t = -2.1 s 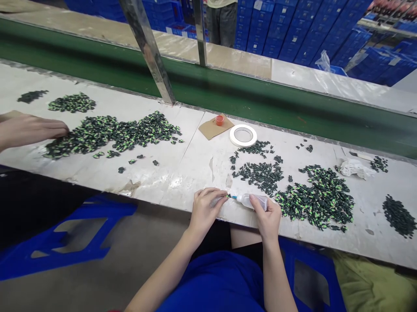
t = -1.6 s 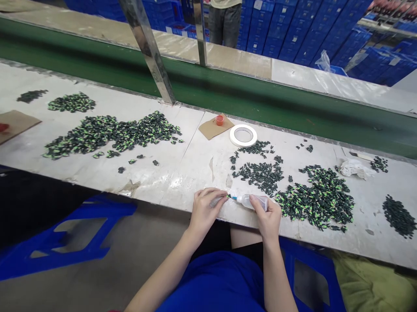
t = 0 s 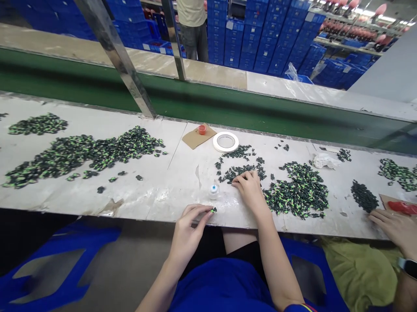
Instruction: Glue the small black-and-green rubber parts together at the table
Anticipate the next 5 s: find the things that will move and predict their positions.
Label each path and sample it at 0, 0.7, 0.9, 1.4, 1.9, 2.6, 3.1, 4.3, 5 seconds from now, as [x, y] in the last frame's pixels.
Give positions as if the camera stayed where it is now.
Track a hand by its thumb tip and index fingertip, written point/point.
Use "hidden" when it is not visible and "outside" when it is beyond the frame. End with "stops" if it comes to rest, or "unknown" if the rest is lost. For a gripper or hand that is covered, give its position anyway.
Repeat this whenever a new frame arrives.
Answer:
small black-and-green rubber part: [214, 210] [228, 210] [230, 206] [232, 207] [236, 213] [237, 216] [240, 221] hidden hidden
small black rubber piece: hidden [242, 189] [238, 202] [233, 206] [237, 213] [239, 216] [241, 221] hidden hidden
left hand: [211, 213]/[213, 210] [224, 212]/[228, 210] [227, 210]/[230, 205] [230, 210]/[233, 206] [233, 215]/[238, 212] [234, 218]/[239, 216] [237, 223]/[242, 221] [187, 203]/[189, 201] [129, 148]/[106, 132]
right hand: [233, 180]/[230, 183] [243, 189]/[240, 193] [240, 200]/[238, 198] [234, 208]/[230, 207] [241, 217]/[239, 200] [241, 219]/[240, 205] [245, 223]/[241, 207] [224, 196]/[238, 175] [211, 190]/[217, 183]

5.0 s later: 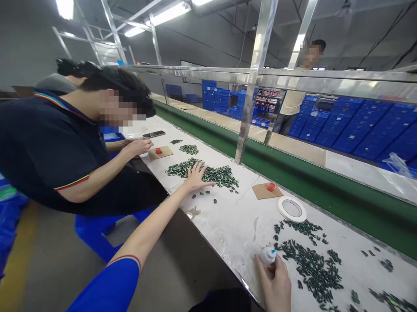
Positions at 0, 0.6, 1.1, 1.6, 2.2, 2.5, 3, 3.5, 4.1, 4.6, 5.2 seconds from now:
clear glue bottle with blue tip: [267, 257] [268, 256] [270, 260] [274, 261] [281, 263] [283, 265] outside outside outside outside outside
bunch of black-and-green rubber parts: [223, 177] [227, 183] [236, 199] [242, 213] [250, 233] [249, 236] [249, 231] stops
small black-and-green rubber part: hidden hidden hidden hidden hidden hidden [276, 233] [283, 232] [277, 294] [272, 296] [272, 297]
left hand: [216, 182]/[209, 167] [236, 176]/[236, 177] [245, 204]/[248, 196] [249, 226]/[257, 215] [247, 262]/[270, 240] [244, 259]/[259, 246] [275, 236]/[278, 239] [281, 230]/[279, 233] [280, 296]/[279, 298] [268, 295]/[272, 282] [267, 295]/[270, 284]
right hand: [258, 256]/[265, 253] [258, 258]/[263, 256] [260, 260]/[262, 254] [262, 260]/[264, 260] [266, 259]/[272, 256] [267, 262]/[271, 257] [306, 309]/[320, 305] outside outside outside outside

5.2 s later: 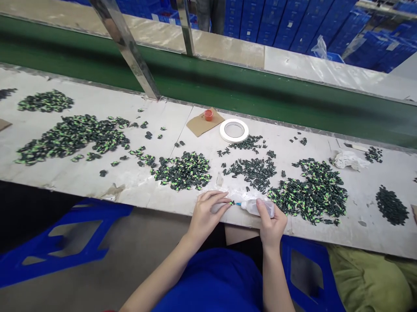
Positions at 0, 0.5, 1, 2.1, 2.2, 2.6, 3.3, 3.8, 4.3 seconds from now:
clear glue bottle with blue tip: [257, 206] [257, 209] [259, 208] [231, 186] stops
small black-and-green rubber part: [233, 203] [232, 203] [233, 202] [223, 205] [224, 206] [229, 204] [232, 211] [237, 218] [238, 223]
small black rubber piece: hidden hidden hidden [249, 189] [251, 190] [234, 204] [234, 211] [238, 218] [239, 223]
left hand: [229, 204]/[230, 196] [229, 204]/[230, 196] [228, 204]/[230, 198] [220, 206]/[223, 204] [221, 206]/[224, 204] [226, 208]/[229, 203] [229, 214]/[234, 212] [234, 222]/[239, 219] [234, 223]/[238, 221]
right hand: [258, 200]/[260, 216] [259, 201]/[261, 216] [262, 199]/[262, 214] [249, 188]/[246, 190] [252, 191]/[248, 191] [237, 209]/[230, 204] [235, 216]/[228, 212] [242, 226]/[234, 220] [241, 228]/[236, 227]

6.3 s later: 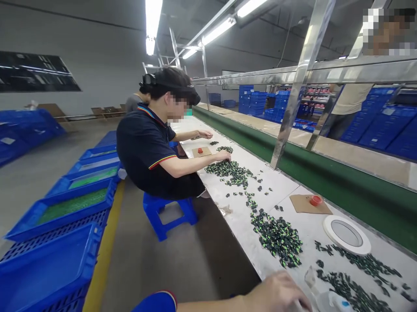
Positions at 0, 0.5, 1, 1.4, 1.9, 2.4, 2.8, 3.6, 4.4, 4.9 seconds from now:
clear glue bottle with blue tip: [332, 303] [332, 303] outside outside outside outside outside outside [328, 306] [328, 307]
small black-and-green rubber part: hidden hidden [298, 262] outside outside outside outside outside outside outside

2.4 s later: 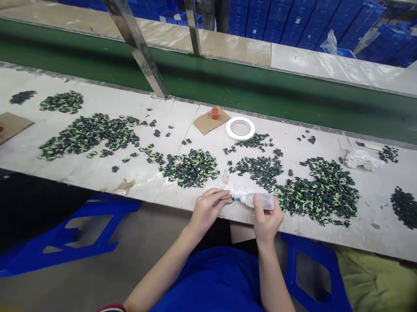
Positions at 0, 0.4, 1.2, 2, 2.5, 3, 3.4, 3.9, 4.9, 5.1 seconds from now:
clear glue bottle with blue tip: [259, 201] [258, 201] [258, 201] [235, 182] stops
small black-and-green rubber part: [232, 199] [232, 199] [232, 199] [228, 202] [229, 201] [233, 201] [238, 203] [240, 202] [244, 218] [245, 222]
small black rubber piece: hidden hidden hidden hidden [240, 173] [247, 197] [240, 202] [241, 202] [246, 218] [246, 223]
left hand: [230, 199]/[233, 194] [230, 199]/[232, 196] [230, 199]/[233, 197] [228, 203]/[231, 198] [226, 201]/[229, 201] [230, 203]/[234, 201] [234, 207]/[242, 204] [236, 206]/[242, 202] [241, 220]/[245, 219] [240, 223]/[246, 223]
right hand: [256, 195]/[258, 203] [255, 195]/[257, 203] [256, 195]/[258, 206] [230, 190]/[243, 175] [243, 170]/[238, 174] [252, 201]/[248, 198] [242, 209]/[240, 195] [243, 208]/[239, 193] [250, 224]/[243, 221] [250, 226]/[245, 226]

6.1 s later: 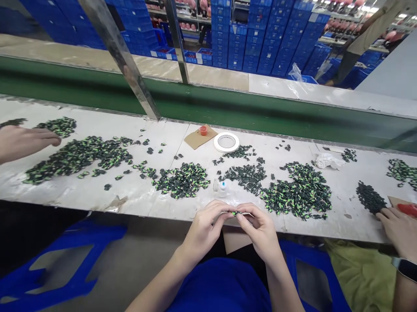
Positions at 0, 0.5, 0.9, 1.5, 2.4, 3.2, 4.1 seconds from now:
clear glue bottle with blue tip: [223, 186] [223, 186] [223, 187] [265, 202] [248, 197] [249, 198] [233, 192]
small black-and-green rubber part: hidden hidden [203, 175] [225, 201] stops
left hand: [230, 212]/[239, 212] [206, 197]/[210, 192] [208, 180]/[212, 184] [225, 201]/[228, 198] [223, 201]/[224, 197] [223, 200]/[224, 198] [223, 201]/[225, 202]
right hand: [238, 214]/[235, 215] [269, 201]/[269, 199] [218, 194]/[224, 185] [265, 198]/[263, 198] [247, 192]/[246, 197] [248, 192]/[247, 198] [236, 200]/[246, 184]

